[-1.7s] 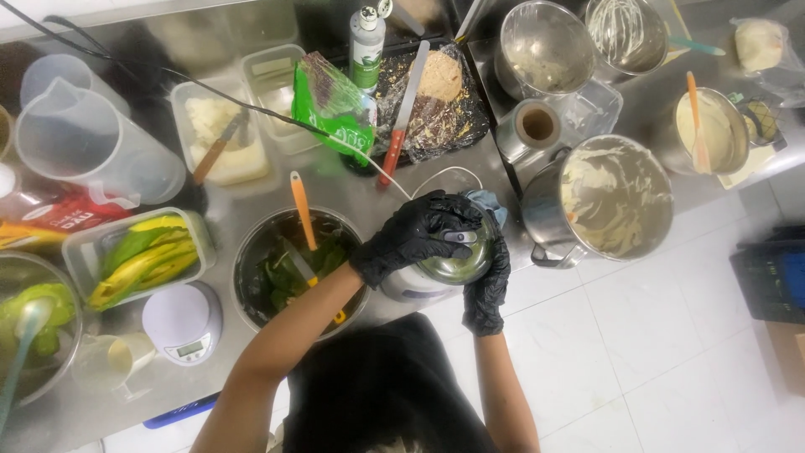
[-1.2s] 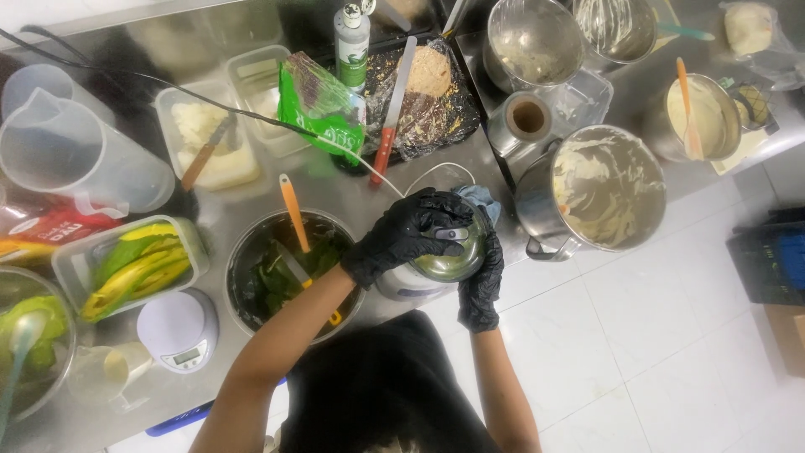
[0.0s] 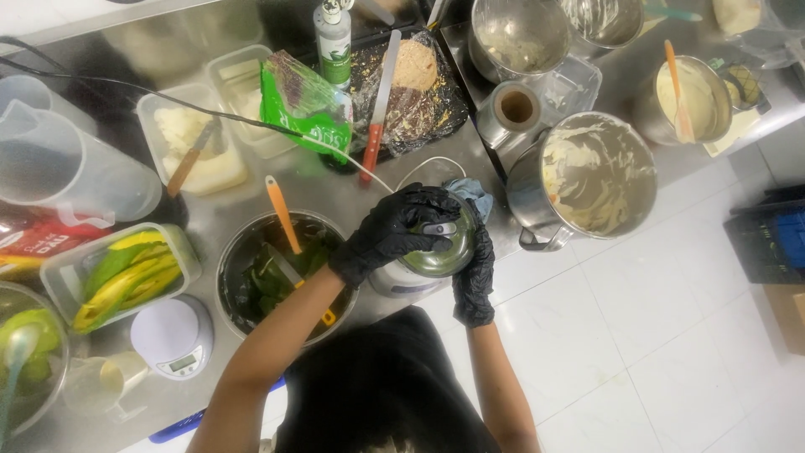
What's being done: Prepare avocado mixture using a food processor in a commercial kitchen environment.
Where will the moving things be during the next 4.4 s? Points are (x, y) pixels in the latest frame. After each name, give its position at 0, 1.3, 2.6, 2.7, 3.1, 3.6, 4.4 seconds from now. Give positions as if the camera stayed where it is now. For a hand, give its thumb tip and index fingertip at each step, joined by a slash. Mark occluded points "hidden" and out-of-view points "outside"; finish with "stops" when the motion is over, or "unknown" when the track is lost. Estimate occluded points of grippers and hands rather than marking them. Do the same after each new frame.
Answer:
right hand: (481, 231)/(469, 211) (479, 232)/(467, 213) (416, 296)/(444, 248) (415, 291)/(441, 251) (416, 287)/(441, 248) (416, 285)/(450, 239) (423, 285)/(451, 239)

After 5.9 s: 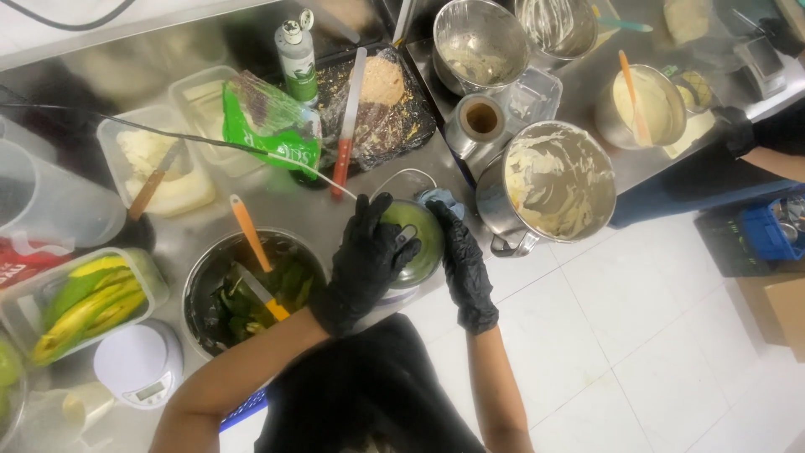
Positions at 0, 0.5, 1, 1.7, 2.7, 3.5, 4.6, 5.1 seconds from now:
clear food processor lid: (404, 240) (384, 219) (285, 216) (213, 243) (266, 212) stops
yellow-handled knife: (267, 298) (267, 298) (267, 298) (267, 298) (267, 298) (413, 317) (448, 222) (419, 322)
long peeled avocado half: (85, 317) (85, 317) (85, 317) (85, 317) (89, 290) (207, 304) (254, 309) (324, 347)
left hand: (415, 243)/(397, 229) (363, 213)/(361, 189) (279, 253)/(288, 234) (182, 269)/(197, 251) (67, 294)/(58, 284) (221, 278)/(250, 257) (236, 278)/(278, 262) (327, 313)/(370, 328)
right hand: (447, 232)/(437, 206) (495, 233)/(478, 212) (467, 262)/(450, 258) (226, 271)/(216, 266) (287, 247)/(289, 230) (448, 349)/(444, 333) (490, 251)/(486, 231) (444, 342)/(441, 329)

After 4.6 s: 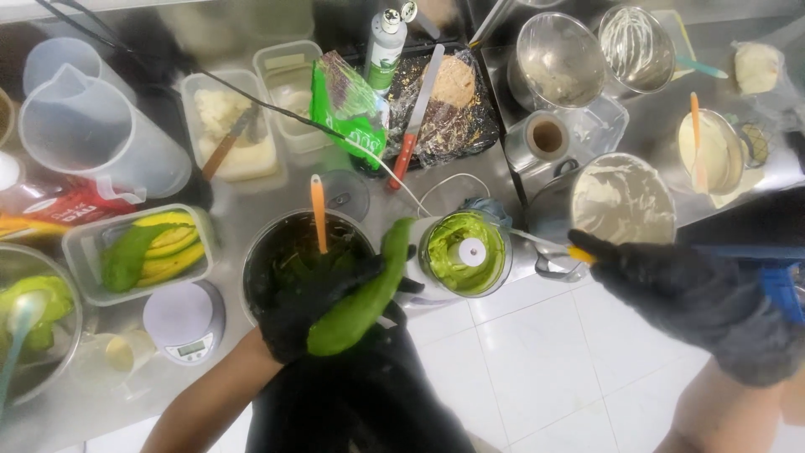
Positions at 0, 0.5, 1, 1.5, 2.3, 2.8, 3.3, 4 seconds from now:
yellow-handled knife: (569, 250) (514, 342) (506, 326) (526, 319) (543, 317) (518, 321) (515, 299) (509, 319)
long peeled avocado half: (365, 299) (427, 346) (435, 344) (424, 327) (421, 326) (472, 308) (464, 301) (472, 296)
left hand: (364, 269)/(393, 259) (440, 317)/(472, 338) (449, 303)/(487, 325) (446, 290)/(474, 299) (458, 293)/(478, 303) (484, 281)/(497, 293) (478, 270)/(491, 279) (481, 272)/(497, 280)
right hand: (600, 285)/(591, 264) (532, 363)/(528, 350) (526, 351)/(517, 329) (553, 356)/(542, 333) (571, 351)/(570, 336) (532, 353)/(531, 329) (524, 335)/(528, 303) (516, 351)/(522, 312)

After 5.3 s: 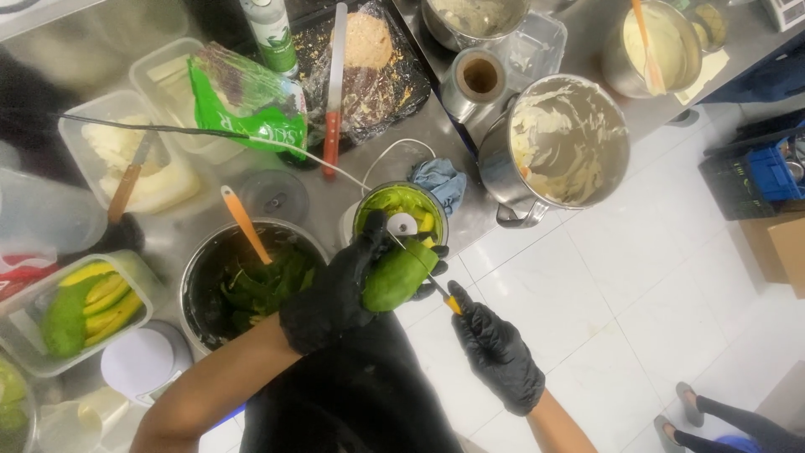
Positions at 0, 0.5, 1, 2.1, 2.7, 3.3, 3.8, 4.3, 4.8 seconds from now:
yellow-handled knife: (441, 292) (448, 268) (450, 299) (468, 239) (453, 283) (444, 263) (457, 234) (451, 229) (477, 228)
long peeled avocado half: (398, 276) (388, 281) (375, 270) (369, 258) (390, 238) (402, 231) (415, 206) hidden hidden
left hand: (375, 218)/(426, 233) (379, 238)/(413, 234) (356, 210)/(407, 216) (346, 201)/(394, 208) (361, 179)/(422, 189) (362, 191)/(413, 198) (389, 199)/(410, 196) (396, 219)/(404, 190) (397, 212)/(418, 181)
right hand: (456, 326)/(455, 285) (460, 308)/(456, 278) (478, 327)/(464, 292) (488, 278)/(480, 242) (474, 315)/(476, 291) (460, 296)/(458, 255) (474, 263)/(479, 272) (467, 257)/(467, 253) (502, 267)/(492, 232)

